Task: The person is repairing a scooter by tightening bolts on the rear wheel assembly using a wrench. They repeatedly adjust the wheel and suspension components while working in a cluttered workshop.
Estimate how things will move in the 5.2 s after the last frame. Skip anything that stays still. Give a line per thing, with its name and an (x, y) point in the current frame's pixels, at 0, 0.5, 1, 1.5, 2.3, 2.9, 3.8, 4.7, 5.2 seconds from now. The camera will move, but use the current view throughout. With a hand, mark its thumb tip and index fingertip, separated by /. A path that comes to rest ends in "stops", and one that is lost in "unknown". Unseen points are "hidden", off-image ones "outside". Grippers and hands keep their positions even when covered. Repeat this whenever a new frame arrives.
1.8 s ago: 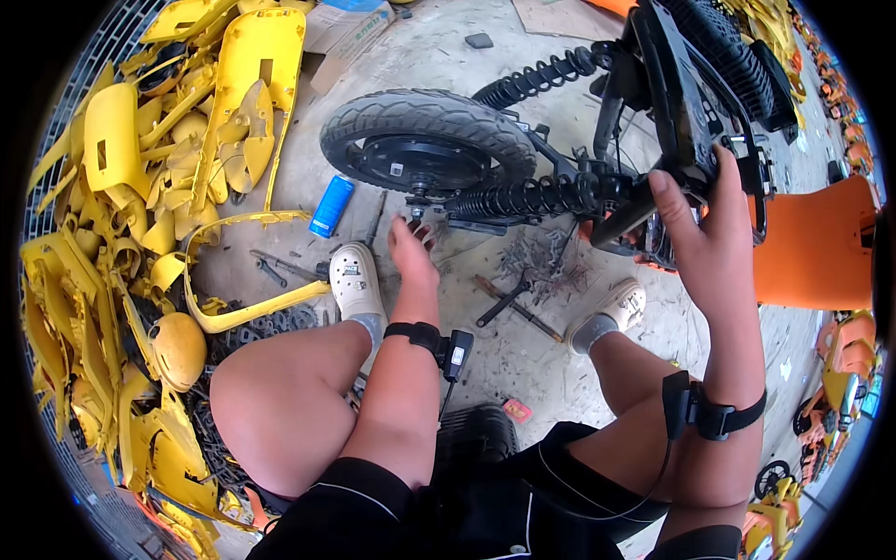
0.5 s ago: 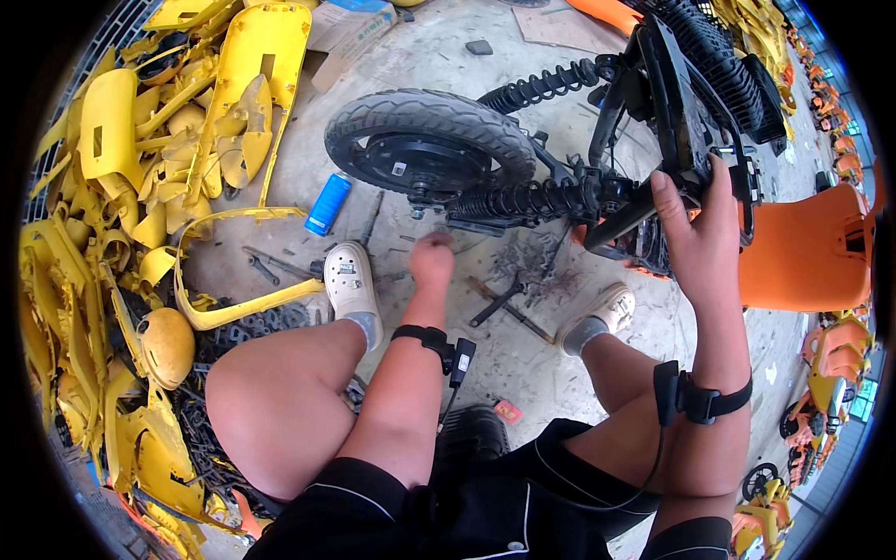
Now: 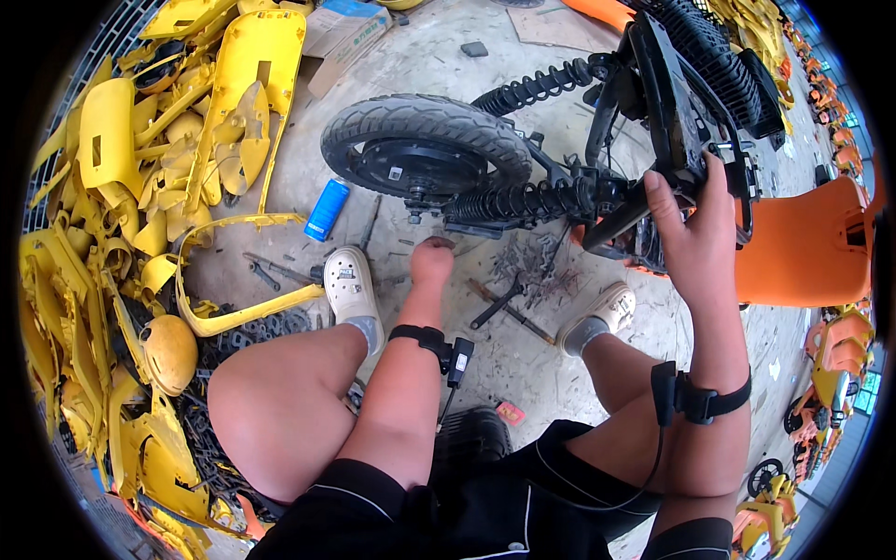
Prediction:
small metal nut: hidden hidden hidden (420, 234) (421, 233) (422, 238) (431, 293) (438, 319) (436, 317)
left hand: (436, 250)/(420, 230) (430, 254)/(412, 233) (429, 259)/(428, 240) (406, 221)/(408, 218) (403, 212)/(423, 217) (405, 214)/(420, 223) (433, 294)/(434, 286) (438, 317)/(432, 316) (437, 316)/(429, 317)
right hand: (646, 174)/(682, 161) (643, 174)/(682, 159) (643, 174)/(678, 158) (646, 176)/(682, 161) (646, 177)/(683, 161) (647, 179)/(688, 160) (644, 179)/(689, 157) (660, 188)/(695, 154) (657, 184)/(692, 151)

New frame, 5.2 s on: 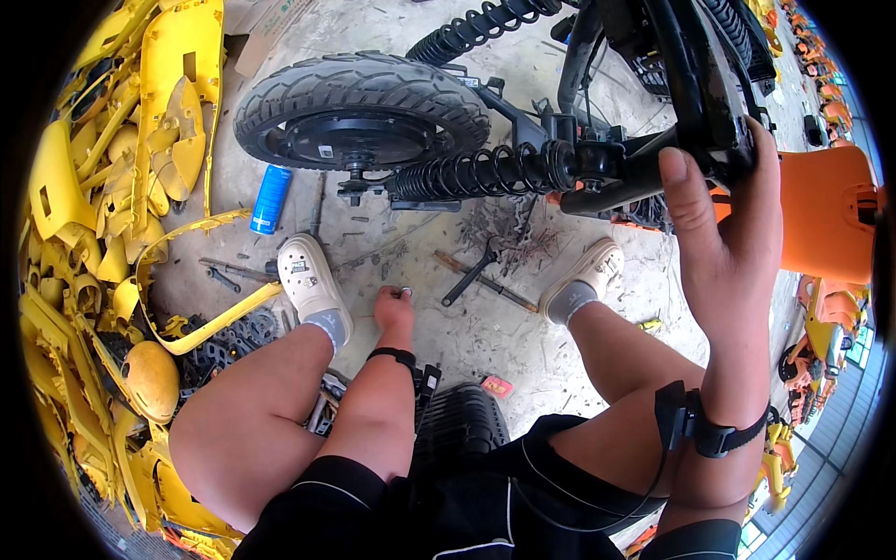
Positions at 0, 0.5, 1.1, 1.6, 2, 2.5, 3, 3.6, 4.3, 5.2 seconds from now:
left hand: (407, 291)/(399, 293) (405, 291)/(398, 293) (405, 292)/(398, 292) (404, 293)/(397, 293) (386, 282)/(385, 291) (444, 275)/(449, 280) (434, 273)/(454, 281) (474, 253)/(482, 232) (604, 164)/(568, 81) (626, 177)/(566, 84)
right hand: (668, 158)/(715, 108) (665, 158)/(711, 105) (665, 158)/(719, 104) (662, 157)/(713, 101) (654, 156)/(698, 109) (629, 153)/(676, 132) (629, 151)/(657, 123) (645, 184)/(669, 170) (656, 246)/(707, 186) (670, 234)/(712, 184)

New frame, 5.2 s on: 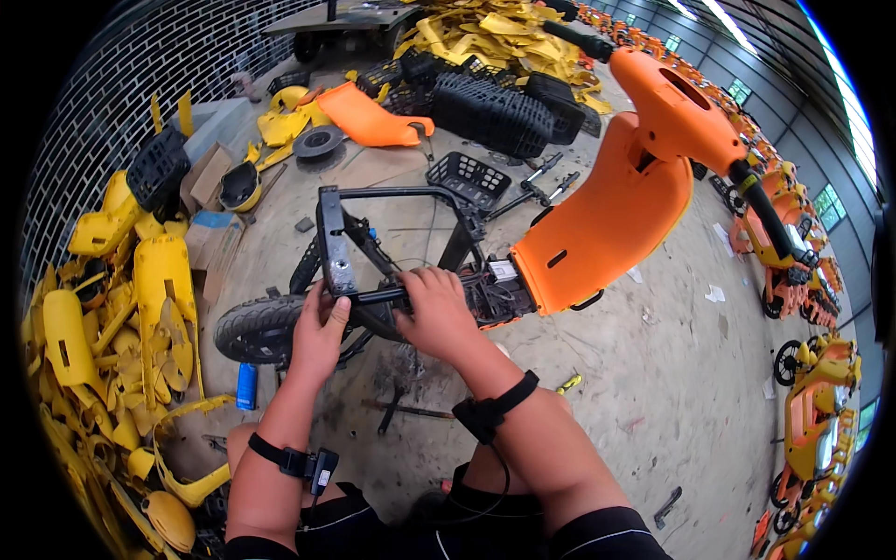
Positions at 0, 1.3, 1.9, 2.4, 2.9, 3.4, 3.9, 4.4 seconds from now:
black adjustable wrench: (391, 410) (391, 410) (391, 410) (394, 406) (379, 391) (308, 416) (301, 404) (319, 429)
left hand: (346, 298)/(326, 276) (248, 329)/(241, 308) (239, 335)/(227, 324) (260, 342)/(245, 331) (229, 330)/(221, 323) (216, 317)/(214, 312) (212, 327)/(212, 323) (222, 325)/(223, 319)
right hand: (401, 309)/(406, 273) (388, 387)/(383, 376) (402, 432)/(411, 434) (392, 421)/(401, 432) (396, 405)/(396, 410) (331, 416)/(332, 428) (326, 410)/(330, 416) (329, 408)/(332, 415)

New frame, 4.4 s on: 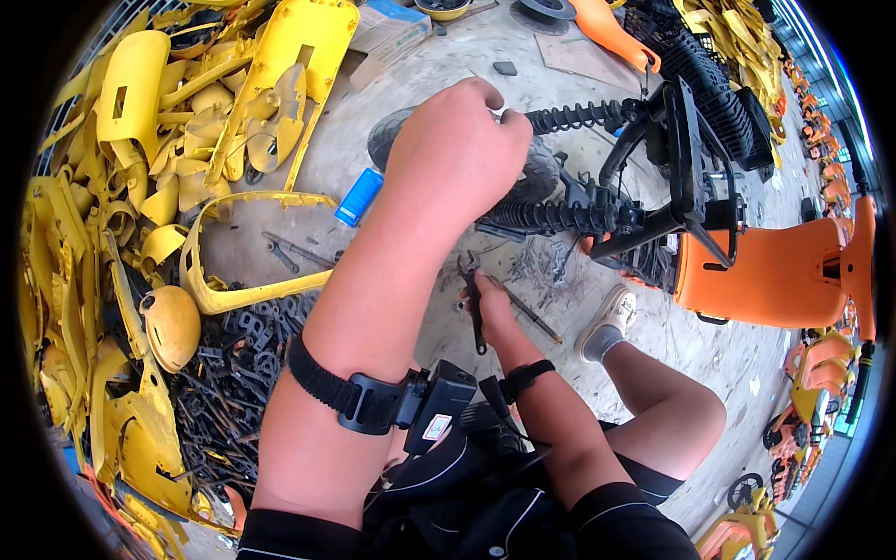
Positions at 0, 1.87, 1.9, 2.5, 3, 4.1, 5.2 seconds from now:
black adjustable wrench: (473, 301) (467, 302) (466, 303) (459, 287) (438, 298) hidden hidden
left hand: (507, 119)/(485, 110) (508, 125)/(487, 116) (508, 124)/(487, 116) (511, 131)/(486, 121) (497, 130)/(471, 124) (487, 136)/(467, 130) (498, 139)/(479, 137)
right hand: (473, 274)/(467, 281) (462, 262)/(454, 279) (461, 264)/(453, 281) (458, 248)/(449, 259) (458, 235)/(448, 241) (456, 222)/(444, 235) (457, 224)/(448, 239)

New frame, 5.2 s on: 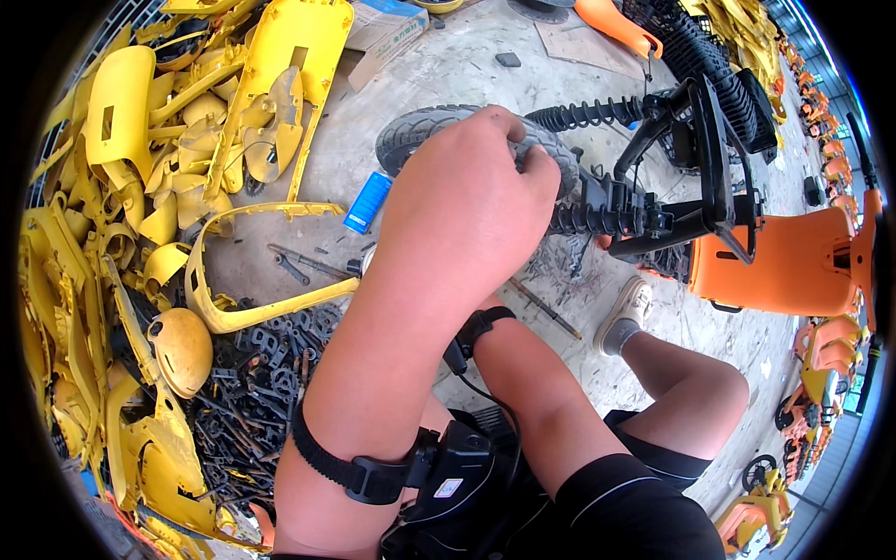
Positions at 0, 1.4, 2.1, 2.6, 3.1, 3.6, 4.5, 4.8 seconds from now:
black adjustable wrench: hidden (439, 283) (434, 291) (483, 313) (551, 317) (573, 325) (570, 327) (600, 314)
left hand: (535, 152)/(508, 147) (487, 171)/(462, 160) (495, 157)/(466, 143) (506, 157)/(478, 142) (546, 185)/(520, 163) (486, 133)/(458, 114) (495, 141)/(472, 128) (502, 131)/(474, 120)
right hand: (470, 226)/(462, 241) (449, 231)/(446, 234) (440, 239)/(437, 239) (477, 302)/(471, 309) (544, 327)/(545, 327) (563, 328)/(570, 329) (555, 327)/(559, 327) (591, 318)/(591, 320)

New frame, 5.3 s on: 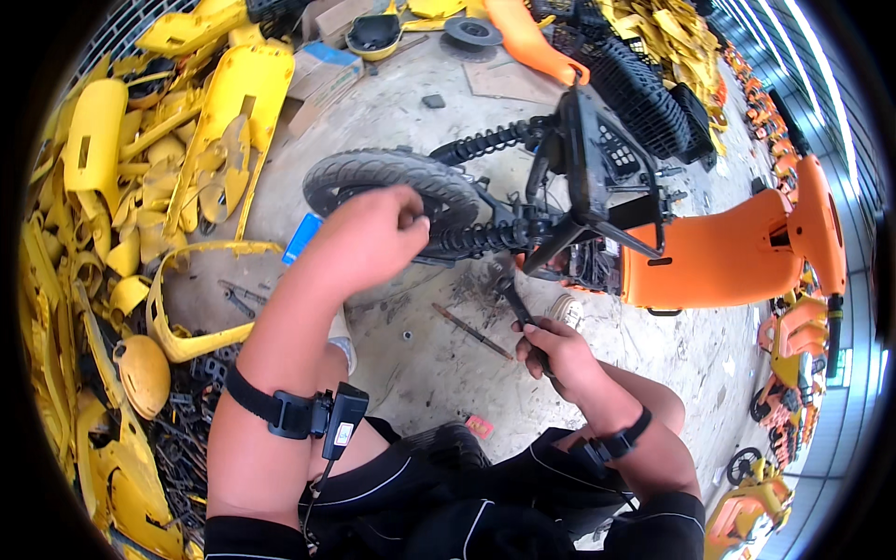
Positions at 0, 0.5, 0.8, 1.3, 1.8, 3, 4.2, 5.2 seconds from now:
black adjustable wrench: (526, 322) (512, 294) (477, 244) (468, 228) (460, 216) (494, 211) (500, 211) (494, 221)
left hand: (427, 225)/(415, 209) (507, 306)/(501, 294) (489, 263)/(500, 238) (489, 237)/(510, 223) (483, 234)/(500, 218) (503, 235)/(472, 212) (506, 232)/(479, 207) (500, 235)/(481, 213)
right hand: (529, 327)/(517, 333) (516, 360)/(506, 349) (653, 243)/(655, 235) (630, 240)/(625, 237) (616, 242)/(614, 231) (606, 250)/(597, 231) (605, 251)/(596, 235) (604, 257)/(596, 241)

